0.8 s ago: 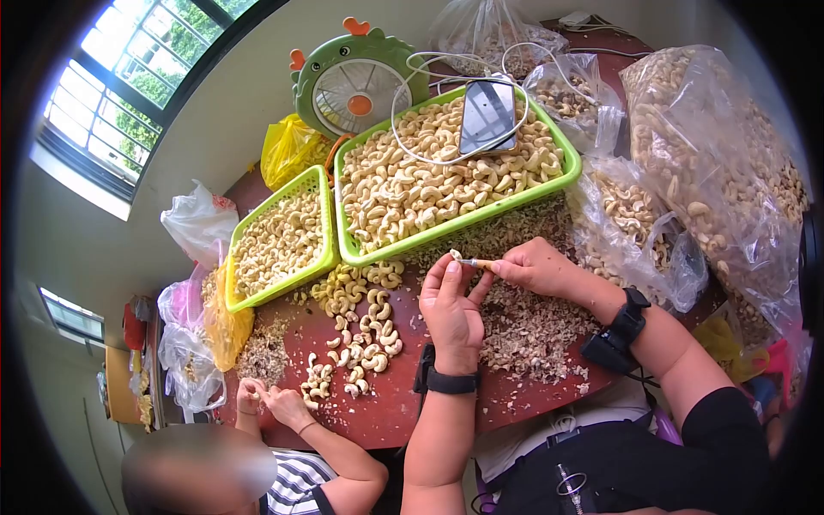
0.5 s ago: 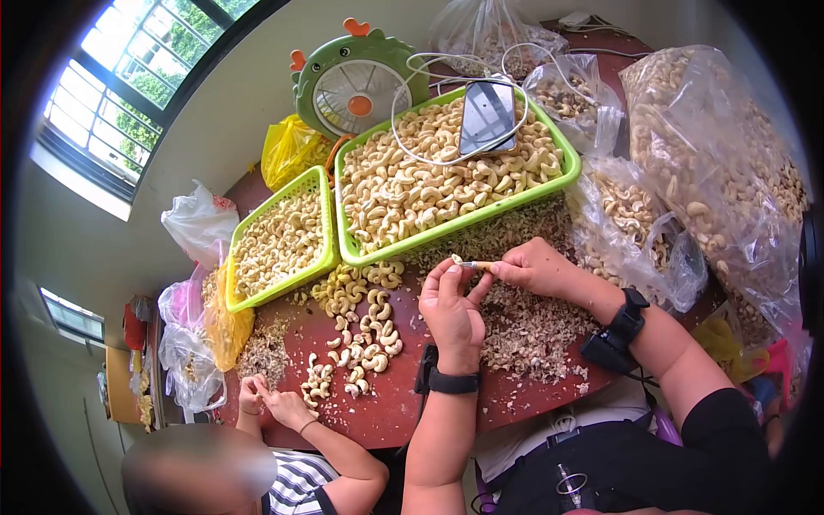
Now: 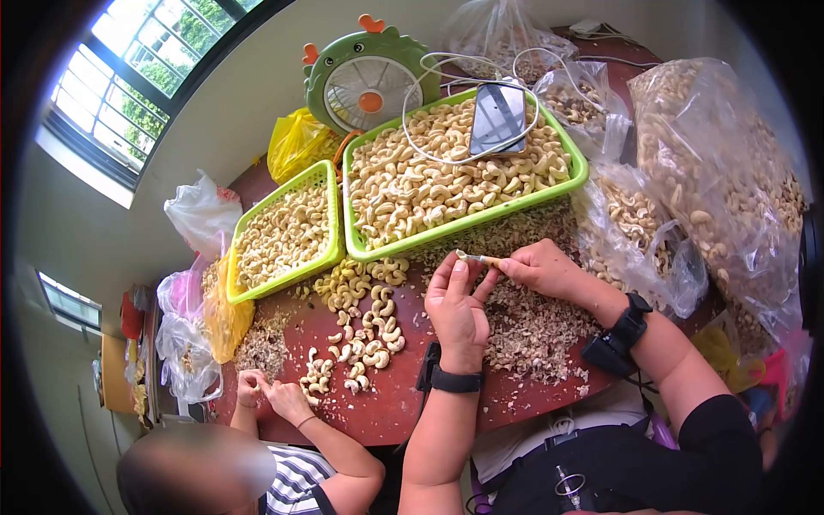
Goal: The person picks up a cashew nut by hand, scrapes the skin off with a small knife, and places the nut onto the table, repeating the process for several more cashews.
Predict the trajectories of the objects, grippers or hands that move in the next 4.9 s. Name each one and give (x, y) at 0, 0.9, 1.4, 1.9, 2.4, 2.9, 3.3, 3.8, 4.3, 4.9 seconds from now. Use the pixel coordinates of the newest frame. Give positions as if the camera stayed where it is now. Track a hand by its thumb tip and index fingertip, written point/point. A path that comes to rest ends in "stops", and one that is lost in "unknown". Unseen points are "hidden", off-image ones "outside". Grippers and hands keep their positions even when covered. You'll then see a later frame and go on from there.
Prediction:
small knife: (487, 260) (491, 256) (487, 261) (488, 259) (488, 261) (499, 245) (495, 256) (500, 244) (526, 215) (515, 228)
left hand: (460, 265)/(459, 255) (456, 268)/(454, 261) (462, 263)/(469, 252) (462, 264)/(467, 253) (464, 264)/(468, 254) (475, 268)/(468, 259) (477, 268)/(462, 257) (475, 272)/(457, 261) (313, 245)/(284, 244) (335, 298)/(328, 292)
right hand: (501, 265)/(516, 281) (504, 262)/(521, 279) (501, 267)/(512, 279) (501, 265)/(508, 279) (501, 265)/(509, 279) (511, 249)/(529, 271) (507, 260)/(525, 278) (514, 249)/(530, 267) (542, 224)/(559, 250) (532, 237)/(550, 257)

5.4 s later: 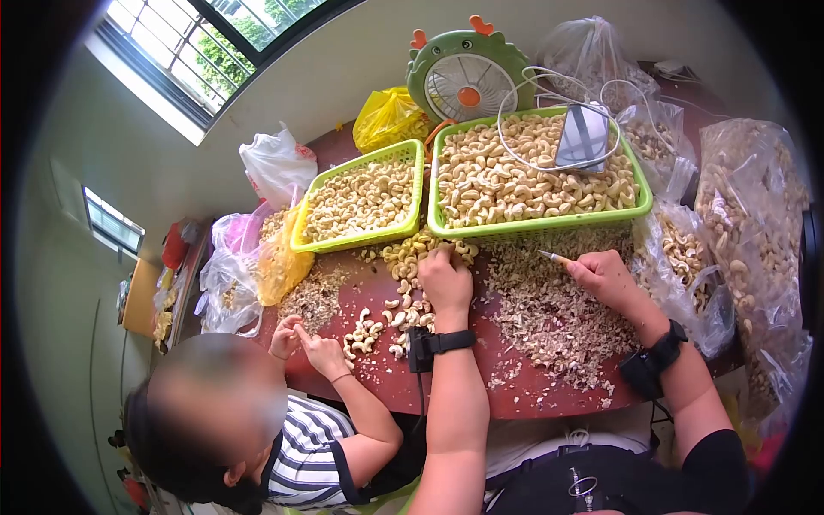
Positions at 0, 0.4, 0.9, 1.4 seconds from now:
cashew nut: hidden hidden (485, 265) (541, 273)
left hand: (454, 254)/(453, 248) (462, 262)/(460, 257) (480, 258)/(480, 251) (539, 277)/(536, 249)

